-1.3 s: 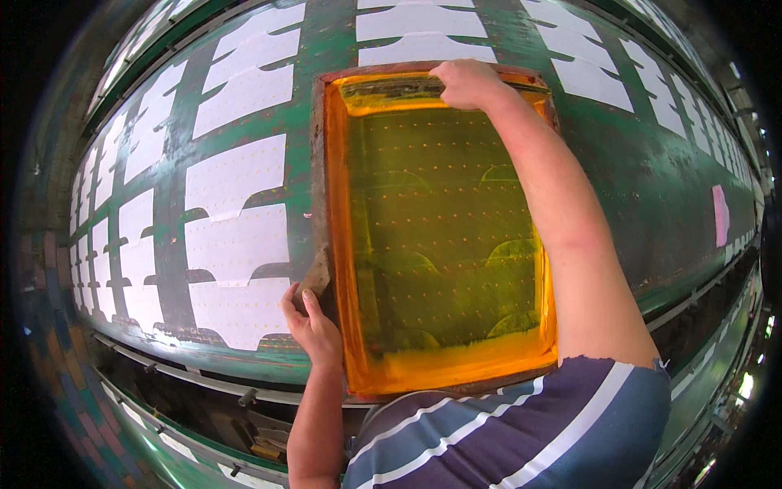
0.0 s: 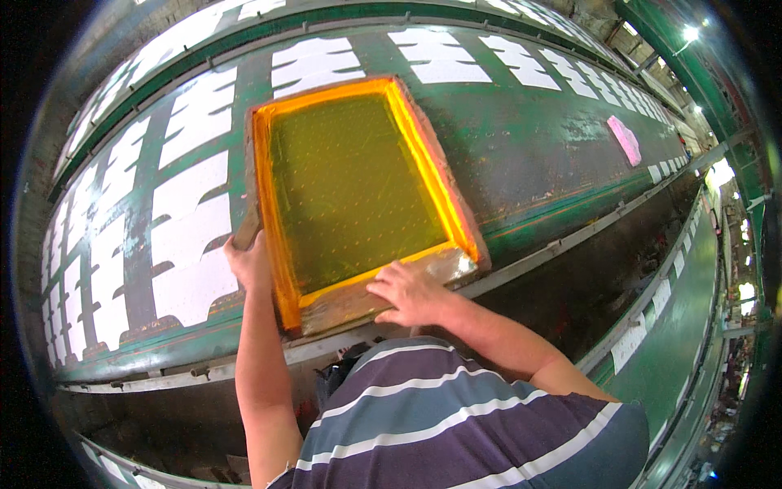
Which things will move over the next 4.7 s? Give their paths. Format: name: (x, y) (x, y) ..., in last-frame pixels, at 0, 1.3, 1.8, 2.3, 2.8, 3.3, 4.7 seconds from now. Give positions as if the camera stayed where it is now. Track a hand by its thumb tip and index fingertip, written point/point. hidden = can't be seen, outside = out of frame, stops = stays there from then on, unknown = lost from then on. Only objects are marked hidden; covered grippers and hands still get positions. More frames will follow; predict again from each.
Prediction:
wooden screen-printing frame with yellow mesh: (354, 196) (373, 181) (456, 160) (557, 153) (565, 145) (608, 146) (648, 131)
wooden squeegee with yellow blade: (389, 291) (397, 285) (477, 258) (574, 240) (585, 223) (620, 209) (657, 170)
left hand: (261, 232)/(233, 236) (319, 208)/(289, 197) (501, 215)/(483, 196) (574, 215)/(559, 202) (589, 202)/(576, 192) (604, 187)/(592, 179) (644, 140)/(638, 137)
right hand: (378, 321)/(372, 287) (470, 231)/(462, 231) (537, 204)/(526, 206) (598, 195)/(589, 195) (610, 188)/(602, 187) (631, 179)/(625, 179) (662, 153)/(657, 150)

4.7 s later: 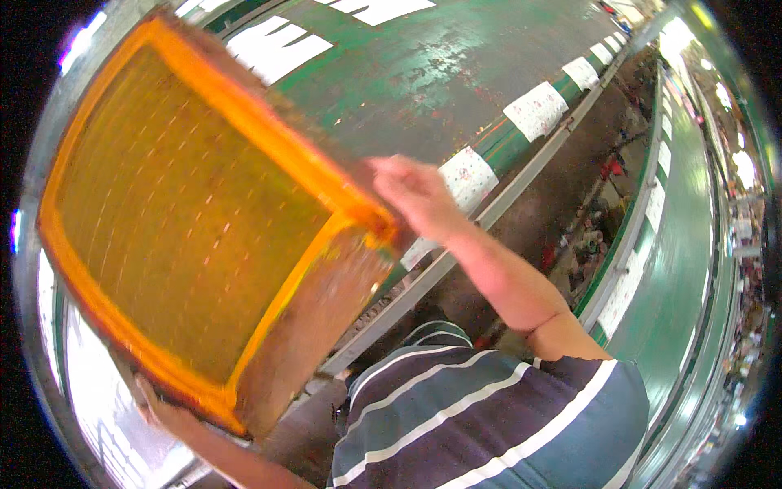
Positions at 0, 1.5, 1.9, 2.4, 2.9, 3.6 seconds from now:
wooden screen-printing frame with yellow mesh: (202, 226) (375, 148) (372, 146) (364, 144) stops
wooden squeegee with yellow blade: (308, 324) (446, 217) (445, 214) (448, 203) (425, 189) (408, 176)
left hand: (149, 369)/(143, 367) (286, 224)/(272, 233) (289, 221)/(277, 235) (281, 215)/(271, 227) (281, 213)/(271, 224) (271, 223)/(262, 235)
right hand: (374, 181)/(366, 169) (499, 135)/(498, 132) (480, 217)/(461, 210) (459, 197)/(438, 198) (437, 184)/(415, 185) (417, 175)/(396, 177)

